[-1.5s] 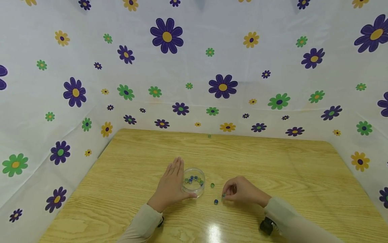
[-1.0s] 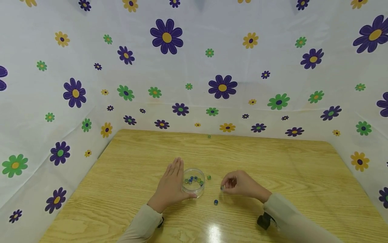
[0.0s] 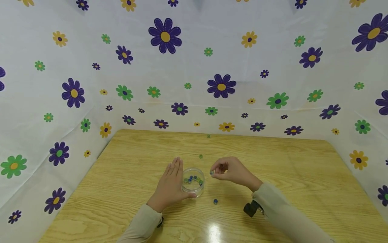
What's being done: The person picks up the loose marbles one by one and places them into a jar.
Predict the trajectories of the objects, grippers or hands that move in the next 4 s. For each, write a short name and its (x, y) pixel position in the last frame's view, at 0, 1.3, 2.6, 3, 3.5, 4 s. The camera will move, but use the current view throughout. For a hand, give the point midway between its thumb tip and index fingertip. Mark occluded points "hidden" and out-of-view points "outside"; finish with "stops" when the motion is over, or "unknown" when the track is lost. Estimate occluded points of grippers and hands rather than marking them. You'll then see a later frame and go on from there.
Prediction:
blue-green glass marble: (212, 173) (198, 178) hidden hidden hidden hidden
right hand: (205, 171) (191, 175) (200, 177) (206, 183) (209, 191) (209, 195)

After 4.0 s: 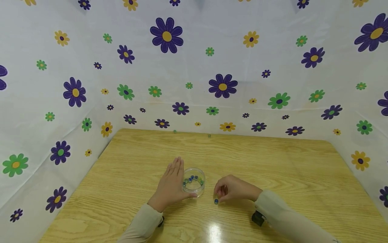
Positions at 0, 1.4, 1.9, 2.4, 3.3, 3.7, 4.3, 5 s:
dark blue glass marble: (216, 201) (216, 199) (219, 193) (222, 185) (219, 170) (212, 168) (203, 169) (200, 177)
right hand: (210, 194) (208, 197) (211, 190) (215, 182) (211, 170) (205, 167) (196, 168) (193, 172)

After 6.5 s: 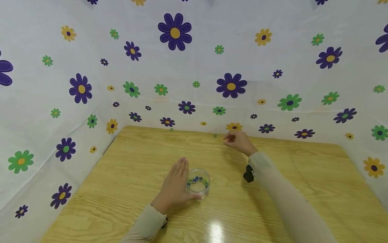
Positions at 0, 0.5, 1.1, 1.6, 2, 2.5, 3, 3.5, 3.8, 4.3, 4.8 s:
right hand: (216, 140) (214, 136) (211, 135) (210, 136) (209, 136) (208, 137) (208, 138) (208, 139) (210, 139) stops

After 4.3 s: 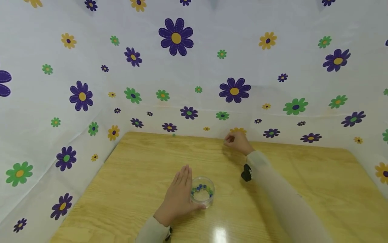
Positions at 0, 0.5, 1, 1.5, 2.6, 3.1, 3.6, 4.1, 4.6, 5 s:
green glass marble: (226, 142) (225, 144) (219, 151) (214, 166) (208, 190) hidden hidden hidden hidden hidden
right hand: (217, 141) (215, 143) (210, 151) (206, 165) (200, 187) (202, 184) (206, 179) (204, 177) (199, 180) (197, 182)

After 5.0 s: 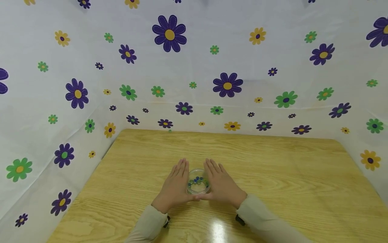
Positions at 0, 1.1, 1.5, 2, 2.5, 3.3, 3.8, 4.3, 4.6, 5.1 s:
left hand: (189, 175) (187, 176) (178, 166) (168, 155) (160, 143) (156, 132) (160, 130) (164, 131) stops

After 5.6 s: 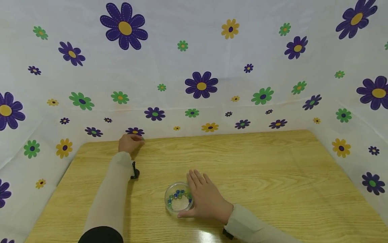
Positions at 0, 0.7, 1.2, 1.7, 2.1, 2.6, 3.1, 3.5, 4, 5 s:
green glass marble: (142, 140) (143, 140) (143, 141) (143, 142) (142, 142) (141, 145) (148, 154) (155, 162) (164, 176) hidden
left hand: (141, 139) (142, 139) (142, 141) (141, 141) (140, 141) (140, 143) (147, 151) (153, 159) (161, 171) unknown

